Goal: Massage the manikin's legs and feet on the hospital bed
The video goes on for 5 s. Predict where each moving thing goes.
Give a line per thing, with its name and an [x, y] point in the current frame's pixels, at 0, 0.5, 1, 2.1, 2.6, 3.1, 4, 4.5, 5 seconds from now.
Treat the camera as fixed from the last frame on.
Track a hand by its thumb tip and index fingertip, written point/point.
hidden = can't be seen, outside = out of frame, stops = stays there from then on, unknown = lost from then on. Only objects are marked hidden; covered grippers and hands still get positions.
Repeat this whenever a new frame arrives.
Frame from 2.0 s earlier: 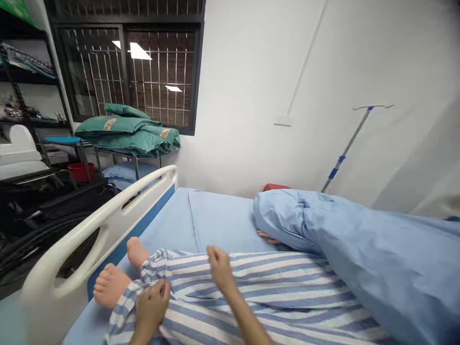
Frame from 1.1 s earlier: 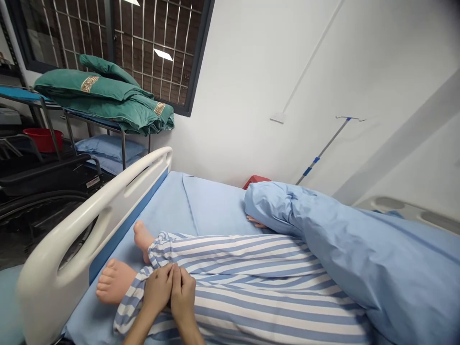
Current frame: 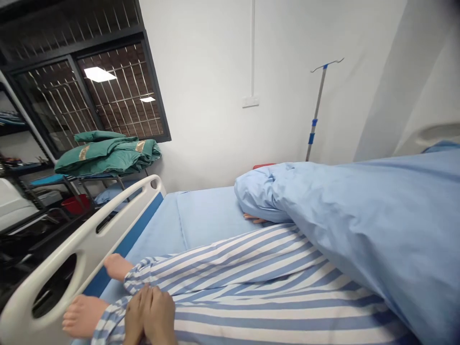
left hand: [148, 295]/[152, 291] [115, 289]/[129, 278] [76, 301]/[88, 296] [79, 301]/[89, 296] [82, 298]/[82, 299] [81, 299]/[81, 300] [82, 298]/[81, 300] [87, 293]/[94, 291] unknown

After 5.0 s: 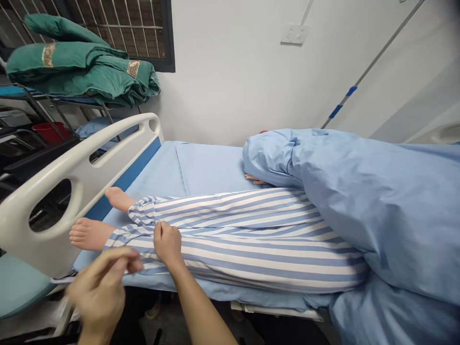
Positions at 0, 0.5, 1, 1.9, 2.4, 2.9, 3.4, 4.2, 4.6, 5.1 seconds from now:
right hand: [160, 224]/[158, 233] [165, 221]/[159, 233] [166, 223]/[164, 236] [174, 220]/[167, 231] [177, 221]/[172, 232] [184, 219]/[175, 231] [186, 217]/[179, 230] [195, 224]/[192, 239] [200, 224]/[195, 238] [201, 221]/[199, 235]

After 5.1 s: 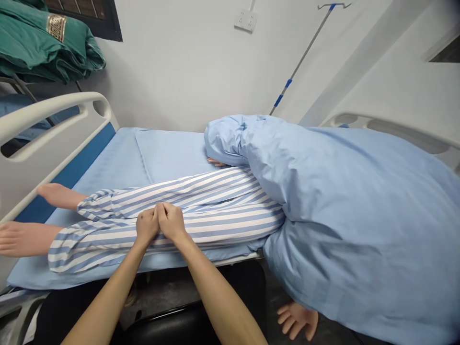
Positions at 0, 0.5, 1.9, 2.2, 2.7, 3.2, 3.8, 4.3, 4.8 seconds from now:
left hand: [159, 206]/[159, 220] [163, 204]/[160, 219] [182, 198]/[179, 214] [187, 199]/[187, 213] [190, 206]/[191, 213] unknown
right hand: [160, 203]/[159, 216] [172, 204]/[167, 216] [187, 202]/[182, 211] [194, 200]/[188, 212] [201, 196]/[196, 209] [204, 205]/[199, 214] [212, 203]/[211, 214] [220, 201]/[219, 213] [227, 201]/[224, 212]

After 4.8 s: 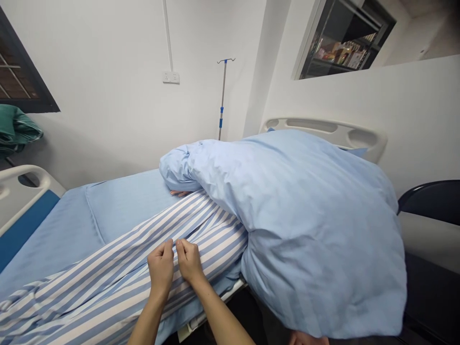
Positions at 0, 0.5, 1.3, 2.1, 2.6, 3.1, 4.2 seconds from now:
left hand: [171, 240]/[168, 259] [180, 244]/[184, 256] [186, 227]/[188, 243] [196, 232]/[200, 243] [202, 213]/[203, 226] [208, 224]/[211, 234] unknown
right hand: [179, 241]/[180, 255] [183, 237]/[184, 251] [195, 229]/[196, 243] [203, 223]/[204, 236] [210, 221]/[208, 233] [211, 217]/[214, 229] [214, 219]/[218, 230]

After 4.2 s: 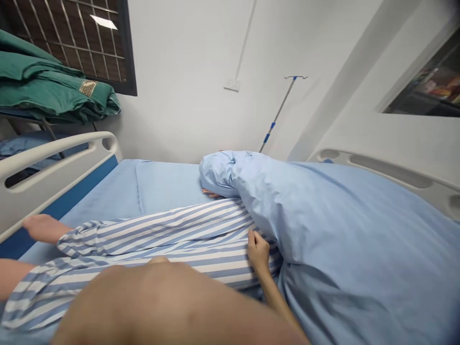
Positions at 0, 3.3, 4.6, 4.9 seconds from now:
right hand: [251, 232]/[252, 244] [248, 234]/[250, 245] [88, 251]/[82, 263] [95, 246]/[86, 260]

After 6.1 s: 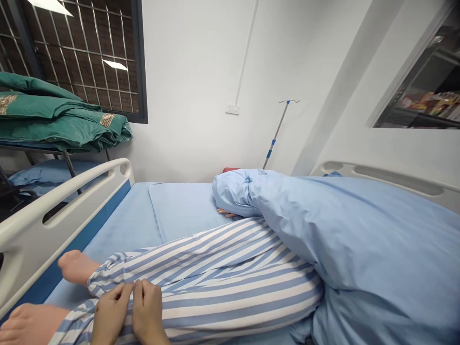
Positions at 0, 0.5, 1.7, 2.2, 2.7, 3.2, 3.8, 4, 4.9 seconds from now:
left hand: [133, 281]/[130, 298] [142, 283]/[146, 287] [161, 272]/[157, 286] [165, 278]/[165, 286] [171, 271]/[169, 285] [176, 271]/[176, 284] [178, 271]/[178, 288] [180, 272]/[178, 288] [191, 269]/[191, 284]
right hand: [141, 279]/[133, 298] [147, 276]/[139, 294] [164, 270]/[156, 286] [165, 269]/[158, 286] [176, 269]/[166, 284] [179, 267]/[172, 281] [185, 273]/[180, 285] [186, 273]/[180, 285] [195, 265]/[189, 281]

